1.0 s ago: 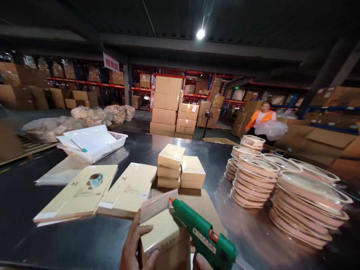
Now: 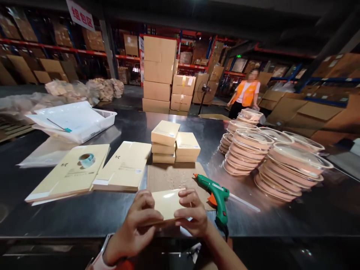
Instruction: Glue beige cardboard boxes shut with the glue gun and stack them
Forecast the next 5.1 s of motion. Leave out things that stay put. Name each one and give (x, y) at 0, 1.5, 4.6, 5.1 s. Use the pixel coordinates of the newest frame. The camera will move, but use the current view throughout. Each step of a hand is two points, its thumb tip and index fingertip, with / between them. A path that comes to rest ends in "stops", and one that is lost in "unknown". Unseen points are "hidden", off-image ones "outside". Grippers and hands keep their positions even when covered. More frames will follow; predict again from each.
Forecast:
beige cardboard box: (167, 206) (206, 131) (189, 136) (189, 136)
left hand: (154, 217)/(159, 219) (160, 135)/(159, 133) (154, 224)/(153, 211) (158, 224)/(158, 213)
right hand: (177, 225)/(175, 217) (213, 136)/(211, 137) unknown

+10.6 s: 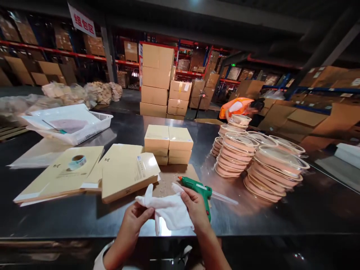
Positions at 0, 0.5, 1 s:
white fabric glove: (169, 208) (161, 207) (178, 228)
left hand: (152, 207)/(152, 205) (155, 204)/(156, 205) (179, 246)/(176, 247)

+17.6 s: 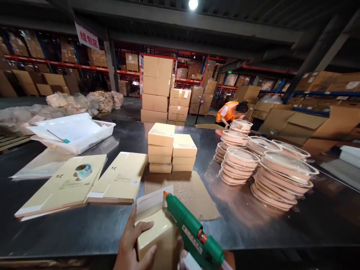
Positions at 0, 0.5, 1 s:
green hot glue gun: hidden (210, 214) (212, 199)
beige cardboard box: (157, 234) (158, 235) (164, 241)
left hand: (152, 238)/(151, 225) (146, 232)/(146, 218) (154, 230)/(156, 217)

